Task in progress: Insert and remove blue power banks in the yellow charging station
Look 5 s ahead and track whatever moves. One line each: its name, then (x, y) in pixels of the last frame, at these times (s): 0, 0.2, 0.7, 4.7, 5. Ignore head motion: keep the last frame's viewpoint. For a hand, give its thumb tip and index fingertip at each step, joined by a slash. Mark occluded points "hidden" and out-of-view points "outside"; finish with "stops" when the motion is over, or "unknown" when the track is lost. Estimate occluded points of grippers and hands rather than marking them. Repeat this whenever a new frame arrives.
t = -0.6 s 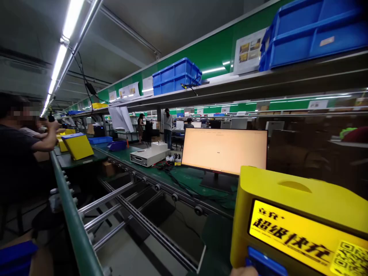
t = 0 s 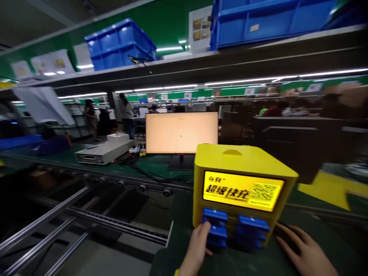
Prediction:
dark green conveyor pallet: hidden hidden hidden (101, 255) (102, 274)
left hand: (207, 221)/(211, 226) (206, 219)/(210, 223) (205, 219)/(208, 222) (133, 268)/(125, 261) (163, 240)/(161, 245)
right hand: (282, 235)/(278, 226) (281, 232)/(277, 222) (282, 234)/(277, 223) outside outside

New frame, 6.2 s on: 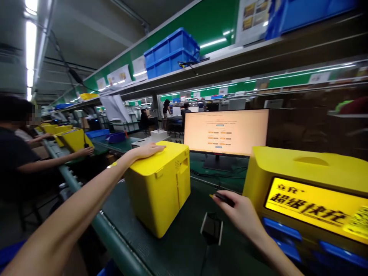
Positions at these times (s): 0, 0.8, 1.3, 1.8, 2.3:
yellow charging station: (158, 184) (161, 193) (161, 194) (161, 194) (157, 179)
black power plug: (224, 199) (194, 183) (200, 183) (190, 180) (188, 160)
left hand: (165, 147)/(163, 148) (168, 154)/(174, 153) (168, 154)/(173, 152) (169, 154)/(173, 152) (170, 146)/(162, 144)
right hand: (216, 198)/(213, 198) (193, 186)/(186, 181) (198, 187)/(196, 182) (193, 184)/(190, 180) (204, 191)/(196, 181)

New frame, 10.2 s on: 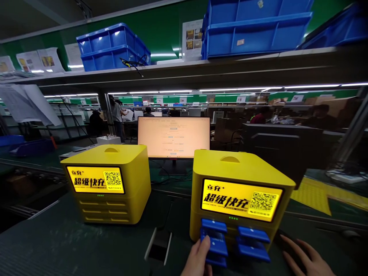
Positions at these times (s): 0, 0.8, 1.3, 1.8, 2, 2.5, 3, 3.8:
blue power bank: (216, 248) (215, 242) (213, 243) (213, 243) (213, 244) (215, 248) (214, 238) (215, 237)
blue power bank: (253, 252) (253, 252) (253, 252) (253, 252) (253, 252) (253, 252) (251, 254) (249, 246)
left hand: (208, 234)/(213, 245) (205, 231)/(193, 225) (199, 224)/(188, 211) (199, 223)/(189, 210) (205, 235)/(189, 209) (211, 235)/(190, 208) (208, 238)/(189, 210) (212, 233)/(190, 206)

